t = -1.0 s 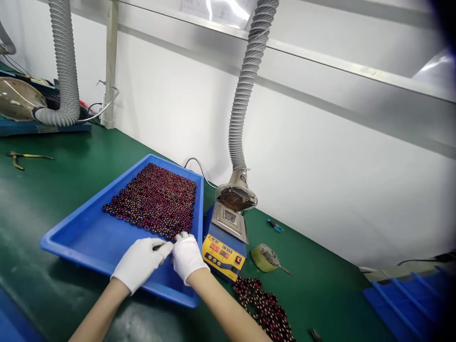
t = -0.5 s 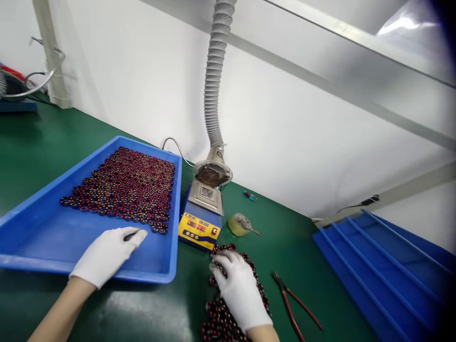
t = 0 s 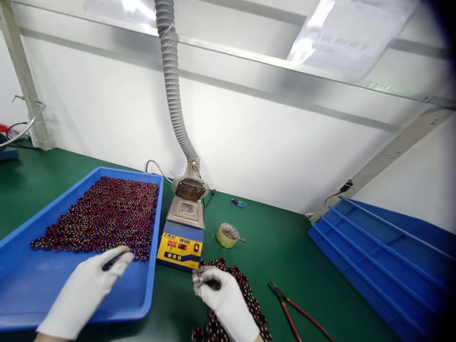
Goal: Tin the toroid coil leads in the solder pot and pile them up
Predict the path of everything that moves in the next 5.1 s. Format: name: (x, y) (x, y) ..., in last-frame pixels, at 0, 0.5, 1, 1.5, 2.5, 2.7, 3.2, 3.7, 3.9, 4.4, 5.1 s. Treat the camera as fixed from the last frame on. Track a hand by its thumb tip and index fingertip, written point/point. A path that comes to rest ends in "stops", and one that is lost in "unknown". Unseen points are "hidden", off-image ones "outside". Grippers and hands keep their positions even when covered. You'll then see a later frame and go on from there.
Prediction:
toroid coil with red and copper windings: (199, 276) (198, 246) (195, 249) (193, 243) (186, 247) (185, 248) (194, 239) (188, 247) (192, 245) (190, 249) (186, 246)
left hand: (131, 256)/(131, 251) (188, 247)/(195, 234) (189, 244)/(196, 237) (182, 245)/(194, 232) (186, 250)/(193, 243) (169, 229)/(173, 231) (173, 237)/(178, 227) (168, 232)/(173, 233) (177, 250)/(186, 241) (174, 251)/(184, 242) (171, 223)/(174, 220)
right hand: (195, 281)/(199, 283) (199, 249)/(194, 236) (195, 246)/(197, 243) (189, 243)/(189, 232) (187, 245)/(186, 236) (187, 246)/(185, 238) (203, 237)/(194, 233) (199, 246)/(187, 236) (201, 244)/(189, 234) (195, 246)/(190, 237) (189, 249)/(190, 242)

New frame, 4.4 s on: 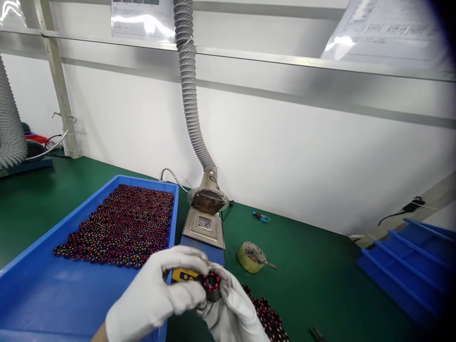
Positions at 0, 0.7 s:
left hand: (193, 284)/(205, 276) (189, 249)/(192, 244)
right hand: (218, 282)/(211, 267) (209, 281)/(211, 277)

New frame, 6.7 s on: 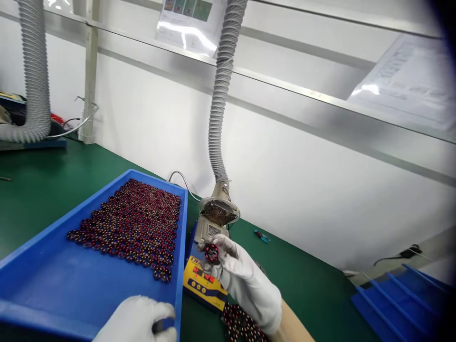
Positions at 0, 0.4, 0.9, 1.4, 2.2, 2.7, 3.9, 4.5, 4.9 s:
toroid coil with red and copper windings: (212, 253) (140, 281) hidden hidden hidden hidden hidden hidden hidden
toroid coil with red and copper windings: hidden hidden hidden outside (248, 279) (244, 283) hidden (234, 282) (235, 279)
left hand: (166, 328)/(170, 333) outside outside outside (236, 286)/(249, 274) (235, 282)/(243, 272) (228, 275)/(236, 275) (233, 286)/(242, 279) (218, 291)/(237, 265)
right hand: (221, 256)/(214, 244) (139, 282)/(139, 280) (197, 273)/(189, 266) outside (255, 293)/(253, 269) (269, 274)/(258, 266) (238, 280)/(226, 263) (241, 278)/(228, 267) (249, 279)/(233, 265)

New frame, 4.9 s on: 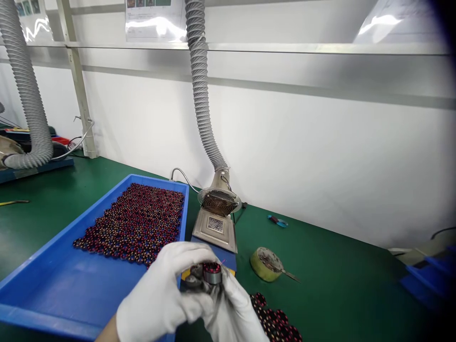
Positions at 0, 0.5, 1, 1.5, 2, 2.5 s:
toroid coil with red and copper windings: (212, 273) (203, 281) (207, 282) (208, 278) (199, 281) (210, 273)
left hand: (196, 287)/(212, 258) (190, 259)/(192, 267) (191, 276)/(200, 274) (191, 278)/(202, 283) (203, 255)/(207, 257) (189, 254)/(189, 244)
right hand: (224, 272)/(212, 258) (207, 272)/(203, 264) (212, 268)/(204, 263) (207, 272)/(206, 264) (205, 282)/(203, 280) (206, 284)/(216, 281)

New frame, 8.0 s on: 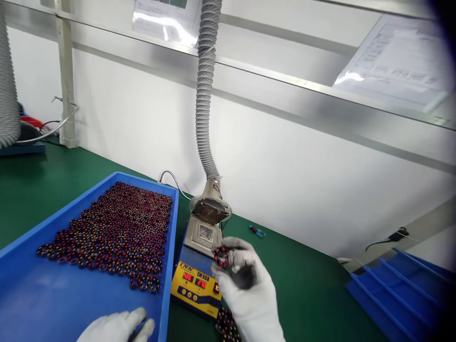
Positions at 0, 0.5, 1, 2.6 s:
toroid coil with red and copper windings: (223, 256) outside hidden (150, 282)

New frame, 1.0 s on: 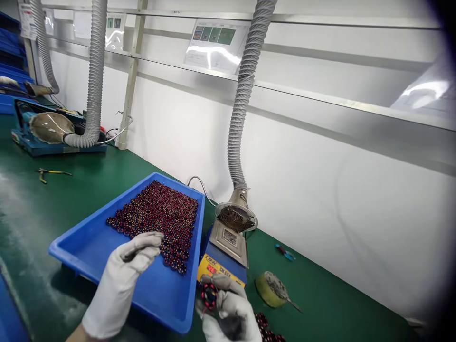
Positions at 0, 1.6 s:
left hand: (155, 246)/(158, 239) (138, 272)/(144, 251)

